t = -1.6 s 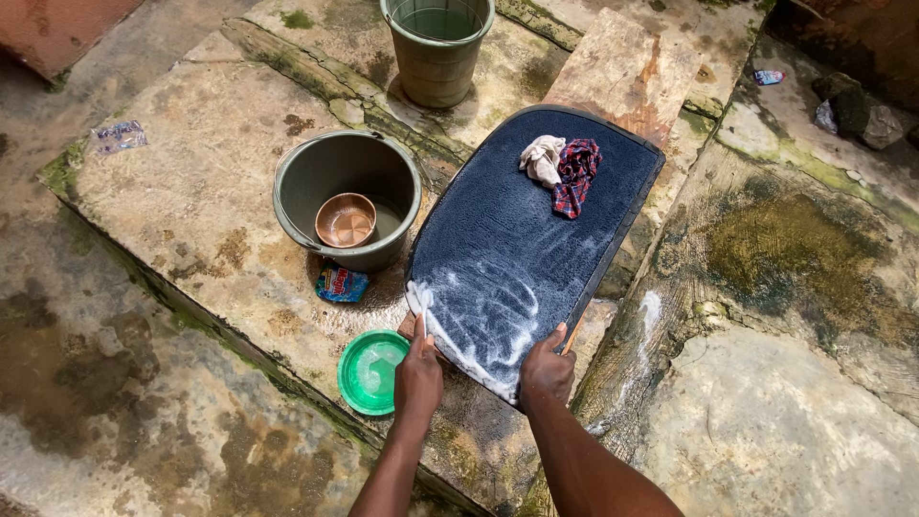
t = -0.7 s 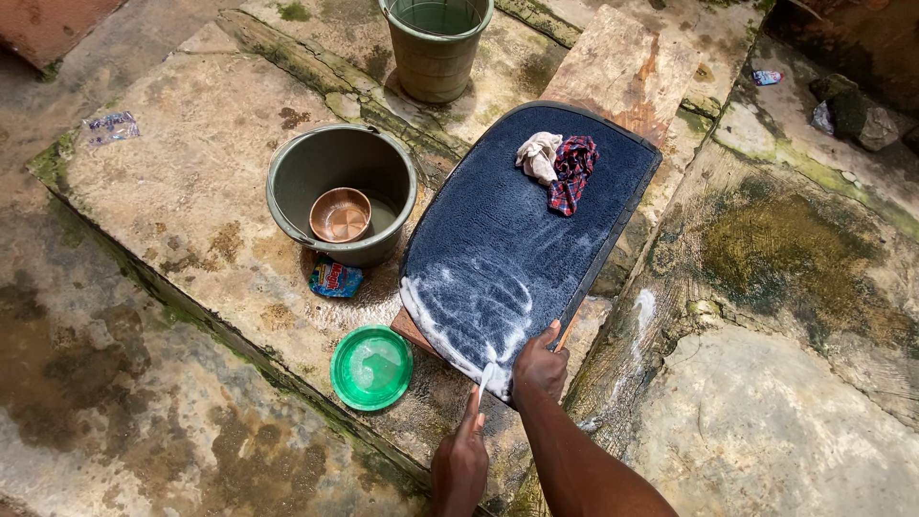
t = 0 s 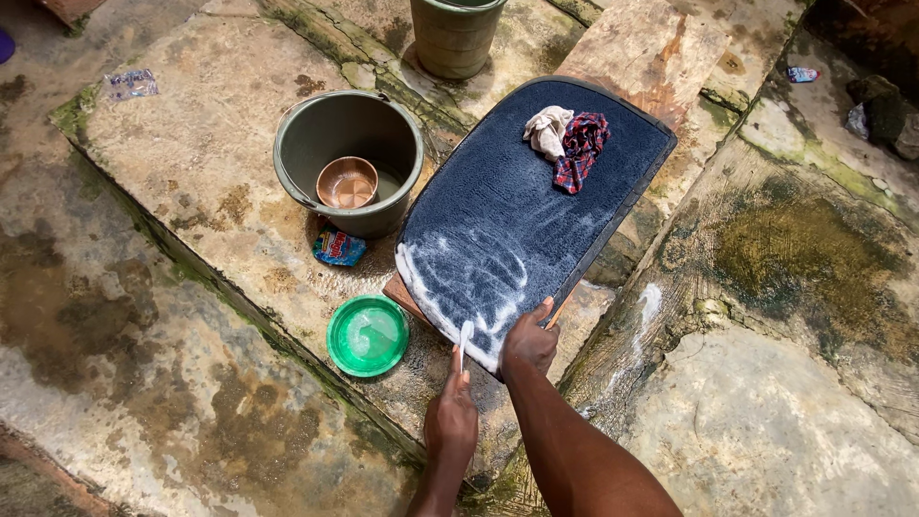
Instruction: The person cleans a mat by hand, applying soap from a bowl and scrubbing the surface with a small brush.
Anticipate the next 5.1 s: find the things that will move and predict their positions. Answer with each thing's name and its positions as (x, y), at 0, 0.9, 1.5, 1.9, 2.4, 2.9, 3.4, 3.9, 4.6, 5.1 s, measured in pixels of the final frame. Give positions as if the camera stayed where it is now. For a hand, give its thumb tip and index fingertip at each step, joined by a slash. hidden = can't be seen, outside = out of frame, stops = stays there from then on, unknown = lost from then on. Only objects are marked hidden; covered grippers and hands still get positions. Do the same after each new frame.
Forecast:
pink and white toothbrush: (462, 349) (472, 289) (488, 288) stops
green plastic bowl: (368, 336) (368, 336) (366, 335) (370, 336) (343, 312) (354, 325) (324, 325) (447, 277) (441, 274) (290, 294)
left hand: (463, 397)/(449, 372) (475, 329)/(457, 297) (371, 358)/(362, 357) (356, 361)/(359, 364) (335, 355)/(334, 360) (329, 369)/(331, 366) (304, 385)/(302, 386) (433, 332)/(424, 338) (425, 328)/(417, 333) (284, 347)/(285, 344)
right hand: (545, 307)/(551, 332) (549, 304)/(553, 334) (551, 312)/(560, 339) (556, 311)/(568, 333) (550, 308)/(565, 334) (526, 292)/(570, 309) (482, 310)/(503, 295) (478, 306)/(497, 295) (487, 303)/(496, 296) (486, 305)/(497, 296)

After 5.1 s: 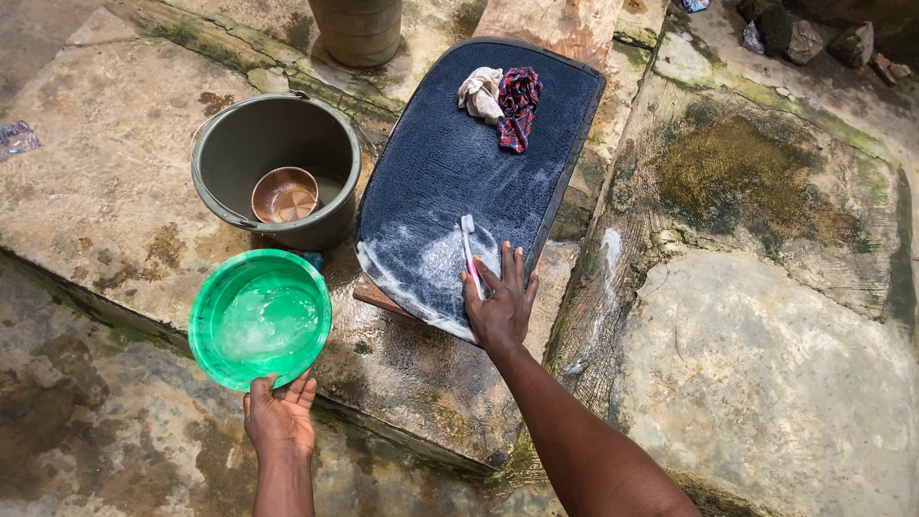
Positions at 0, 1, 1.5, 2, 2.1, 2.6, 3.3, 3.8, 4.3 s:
pink and white toothbrush: (471, 263) (471, 263) (477, 263) (471, 261) (465, 263) (416, 299) (418, 272) (515, 332) (467, 273)
green plastic bowl: (260, 320) (368, 361) stops
left hand: (268, 375)/(268, 373) (364, 389)/(371, 399) (472, 297)/(458, 291) (474, 290)/(450, 283) (460, 291)/(443, 285) (416, 327)/(401, 309) (425, 314)/(409, 288) (487, 369)/(481, 331) (460, 308)/(453, 282)
right hand: (466, 280)/(474, 268) (467, 275)/(479, 265) (484, 289)/(499, 248) (487, 322)/(505, 245) (486, 325)/(506, 243) (488, 318)/(506, 238) (494, 332)/(509, 239) (503, 332)/(508, 235) (502, 331)/(507, 243)

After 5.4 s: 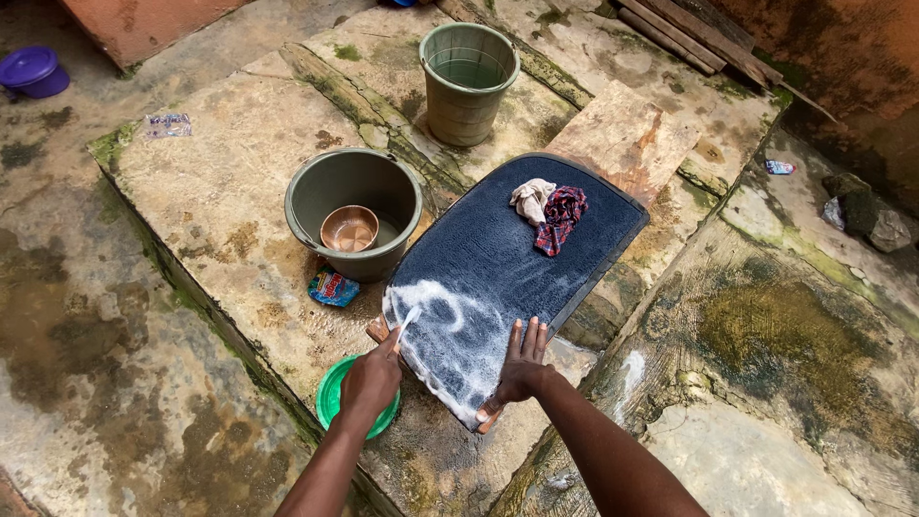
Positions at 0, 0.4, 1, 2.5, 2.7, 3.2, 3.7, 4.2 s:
pink and white toothbrush: (404, 327) (422, 315) (429, 285) (459, 319) (463, 324) (410, 322) (417, 340) (460, 416)
left hand: (397, 359)/(397, 336) (411, 339)/(413, 318) (423, 311)/(423, 289) (444, 337)/(444, 314) (452, 361)/(453, 330) (410, 363)/(410, 335) (411, 380)/(409, 347) (449, 472)/(448, 427)

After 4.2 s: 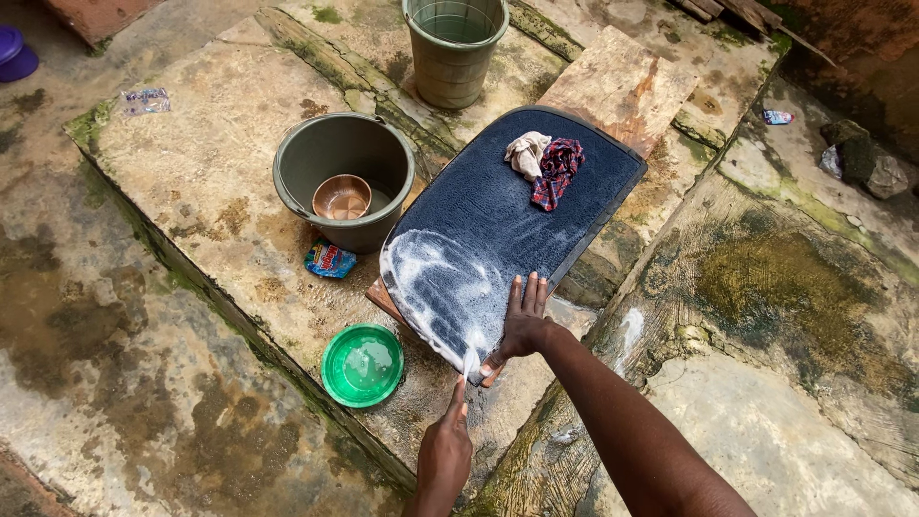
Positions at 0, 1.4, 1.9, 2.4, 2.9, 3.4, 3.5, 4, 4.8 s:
pink and white toothbrush: (465, 373) (441, 323) (483, 324) (443, 282) (488, 302) (409, 304) (437, 325) (429, 349) (433, 341)
left hand: (458, 427)/(454, 385) (433, 365)/(427, 332) (465, 364)/(470, 331) (427, 312)/(431, 288) (462, 329)/(478, 304) (404, 347)/(396, 311) (417, 375)/(422, 338) (417, 382)/(415, 354) (428, 379)/(422, 346)
right hand: (488, 370)/(520, 280) (481, 370)/(537, 289) (482, 362)/(537, 287) (467, 365)/(525, 308) (466, 365)/(521, 303) (462, 355)/(532, 297) (461, 354)/(533, 298) (461, 350)/(532, 293) (503, 305)/(536, 299)

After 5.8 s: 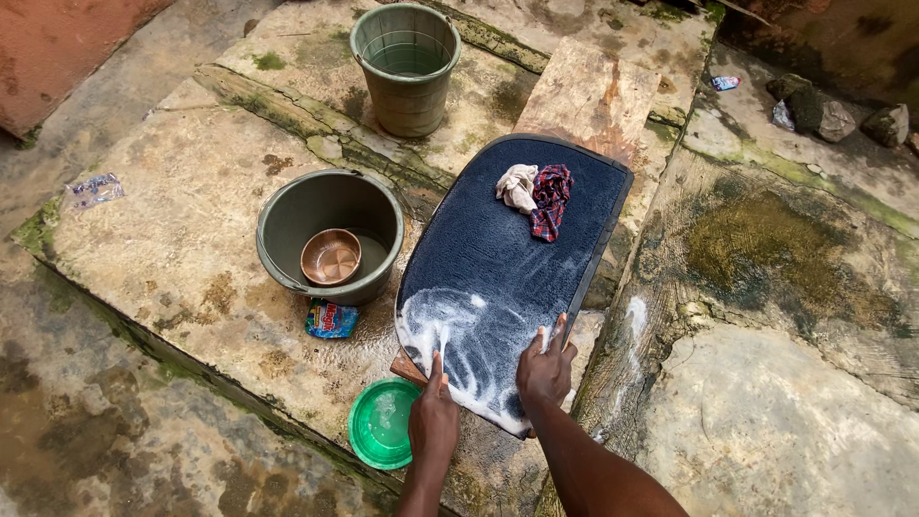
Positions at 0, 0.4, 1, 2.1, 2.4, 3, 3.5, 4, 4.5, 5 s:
pink and white toothbrush: (441, 350) (454, 355) (466, 346) (449, 345) (458, 334) (482, 328) (439, 358) (471, 382) (461, 399) (471, 404)
left hand: (445, 396)/(434, 363) (449, 400)/(439, 366) (463, 388)/(457, 355) (462, 374)/(443, 352) (468, 361)/(453, 340) (485, 364)/(475, 336) (458, 398)/(443, 367) (460, 428)/(453, 383) (457, 443)/(450, 407) (474, 447)/(459, 418)
right hand: (539, 339)/(569, 323) (542, 336)/(569, 324) (539, 335)/(565, 324) (540, 333)/(561, 326) (574, 358)/(565, 328) (546, 379)/(544, 347) (533, 347)/(560, 334) (543, 338)/(565, 321) stops

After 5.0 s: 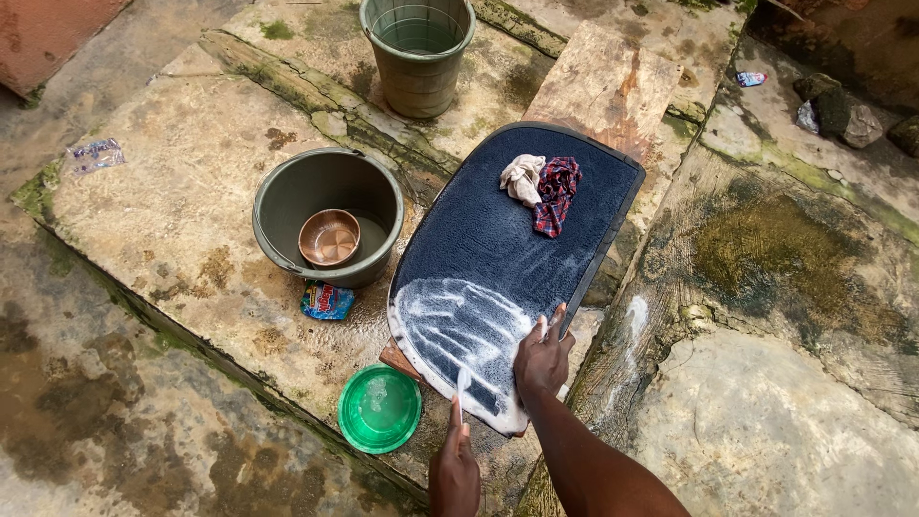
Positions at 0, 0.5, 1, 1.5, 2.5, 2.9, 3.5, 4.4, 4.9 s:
pink and white toothbrush: (459, 393) (443, 371) (478, 377) (505, 390) (438, 331) (443, 322) (448, 310) (493, 313) (511, 328)
left hand: (461, 437)/(447, 407) (452, 415)/(438, 386) (472, 424)/(461, 384) (494, 434)/(491, 394) (449, 383)/(433, 348) (454, 358)/(437, 330) (459, 344)/(443, 318) (493, 350)/(483, 322) (503, 352)/(498, 325)

